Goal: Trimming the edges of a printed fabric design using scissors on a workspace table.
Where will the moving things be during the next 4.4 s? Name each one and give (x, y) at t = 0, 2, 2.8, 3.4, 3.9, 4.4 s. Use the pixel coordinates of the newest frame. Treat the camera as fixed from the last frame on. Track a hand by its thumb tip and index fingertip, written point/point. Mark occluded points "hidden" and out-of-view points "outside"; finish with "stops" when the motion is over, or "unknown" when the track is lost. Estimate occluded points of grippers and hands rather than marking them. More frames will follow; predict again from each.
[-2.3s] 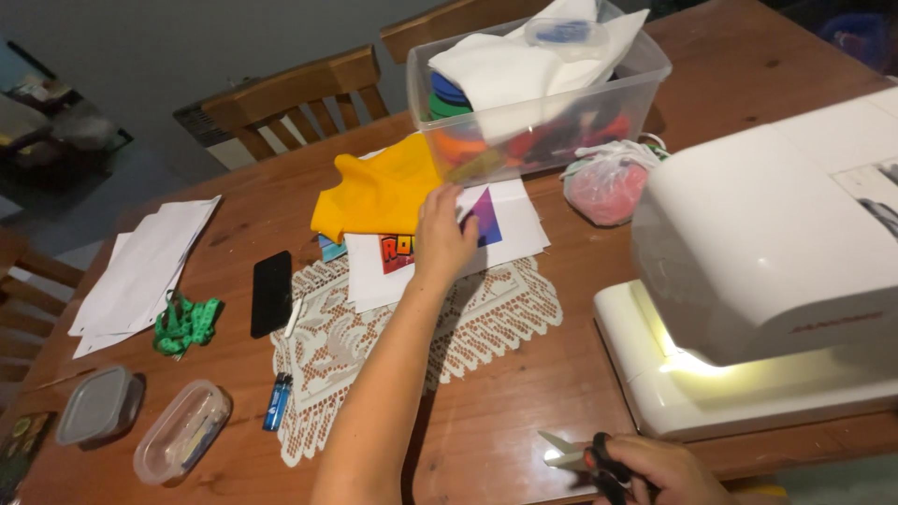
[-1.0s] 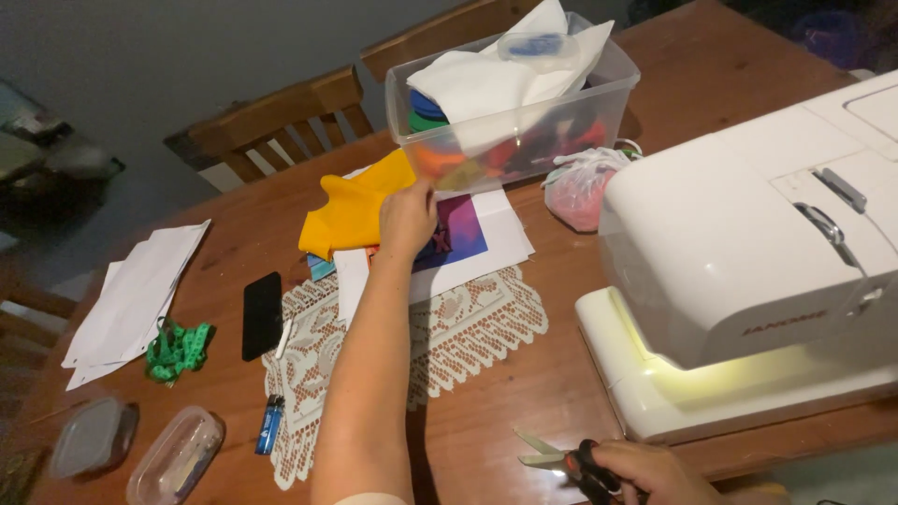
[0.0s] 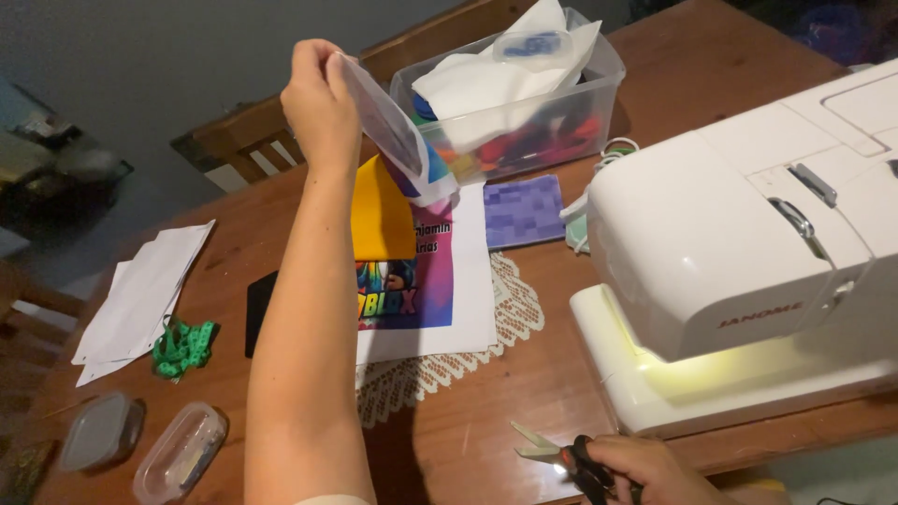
black-handled scissors: (567, 457) (600, 469) (538, 398) (453, 320) (454, 450) (522, 426)
Roblox printed fabric square: (393, 129) (474, 321) (470, 408) (456, 374) (455, 327) (461, 397)
left hand: (327, 58)/(339, 58) (478, 229)/(479, 210) (480, 384)/(491, 372) (349, 342)/(360, 338) (315, 379)/(328, 360) (381, 455)/(399, 426)
right hand: outside/(565, 467) (599, 457)/(595, 476) (498, 448)/(523, 388) (496, 348)/(486, 333) (517, 418)/(488, 404) (512, 490)/(508, 424)

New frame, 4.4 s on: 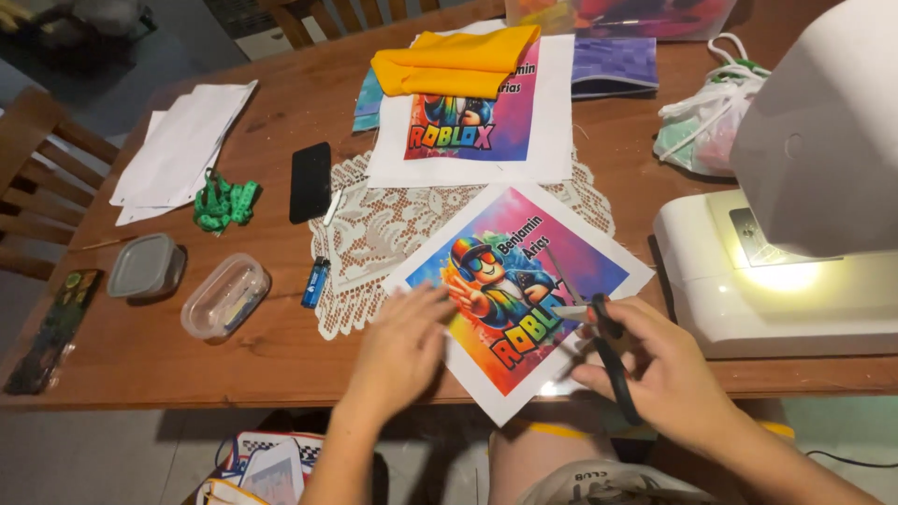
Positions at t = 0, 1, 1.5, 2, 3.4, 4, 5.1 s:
black-handled scissors: (595, 320) (640, 332) (650, 328) (661, 320) (641, 353) (648, 343) (607, 460)
right hand: (574, 376)/(579, 317) (609, 373)/(604, 329) (619, 382)/(612, 339) (633, 380)/(625, 332) (618, 341)/(605, 351) (619, 383)/(614, 334) outside/(666, 492)

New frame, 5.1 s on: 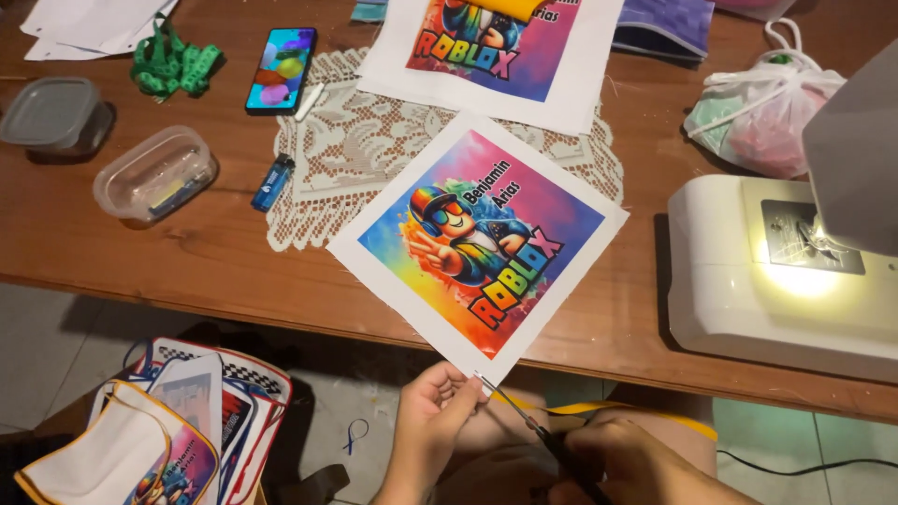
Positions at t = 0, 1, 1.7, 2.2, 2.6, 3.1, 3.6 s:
Roblox printed fabric square: (480, 238) (482, 245) (487, 252) (490, 262) (494, 270) (495, 277) (501, 281)
left hand: (478, 380)/(479, 393) (491, 392)/(489, 404) (501, 403)/(489, 422) (514, 409)/(509, 422) (522, 421)/(515, 420) (528, 421)/(518, 422) (531, 431)/(525, 430)
right hand: (546, 491)/(595, 474) (554, 489)/(599, 478) (550, 491)/(594, 478) (557, 487)/(561, 452) (565, 493)/(579, 464) (562, 486)/(614, 461) (554, 486)/(614, 457)

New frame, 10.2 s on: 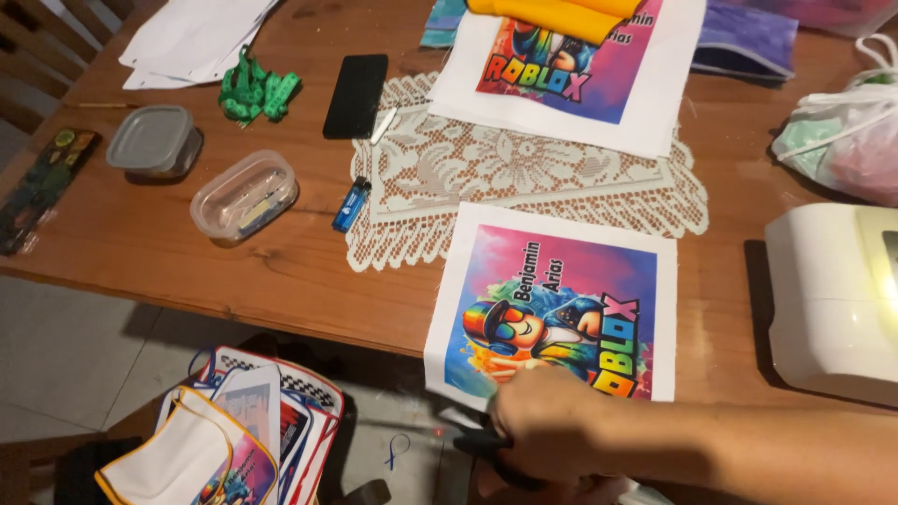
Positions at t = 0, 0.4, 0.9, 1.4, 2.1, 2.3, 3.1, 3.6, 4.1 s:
black-handled scissors: (484, 426) (565, 286) (604, 234) (663, 482) (625, 487) (623, 487) (630, 491) (624, 482) (618, 481)
Roblox printed fabric square: hidden (548, 314) (550, 273) (548, 272) (553, 284) (553, 286) (554, 287) (556, 292) (558, 298)
right hand: (493, 477)/(509, 462) (593, 337)/(625, 309) (582, 269)/(606, 222) outside outside outside outside outside outside

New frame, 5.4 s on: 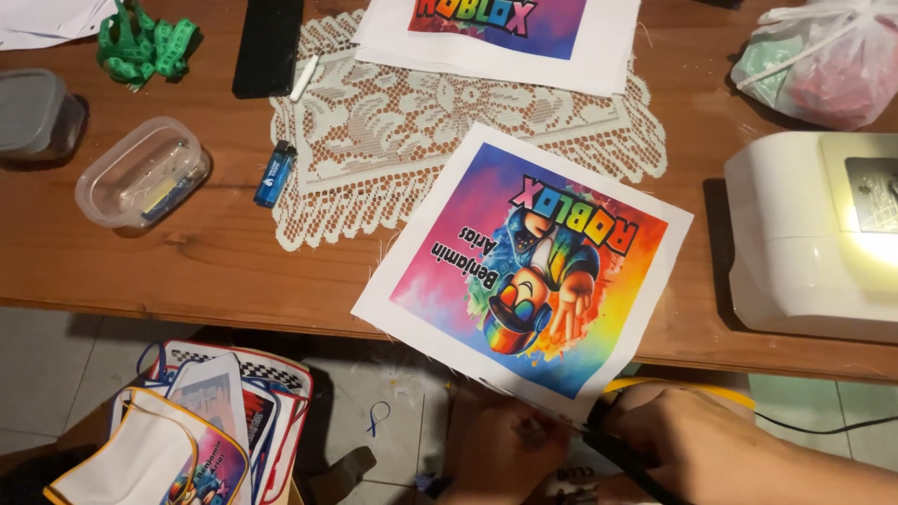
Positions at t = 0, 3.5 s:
black-handled scissors: (584, 433) (504, 397)
right hand: (598, 497)/(654, 458) (512, 455)/(578, 417)

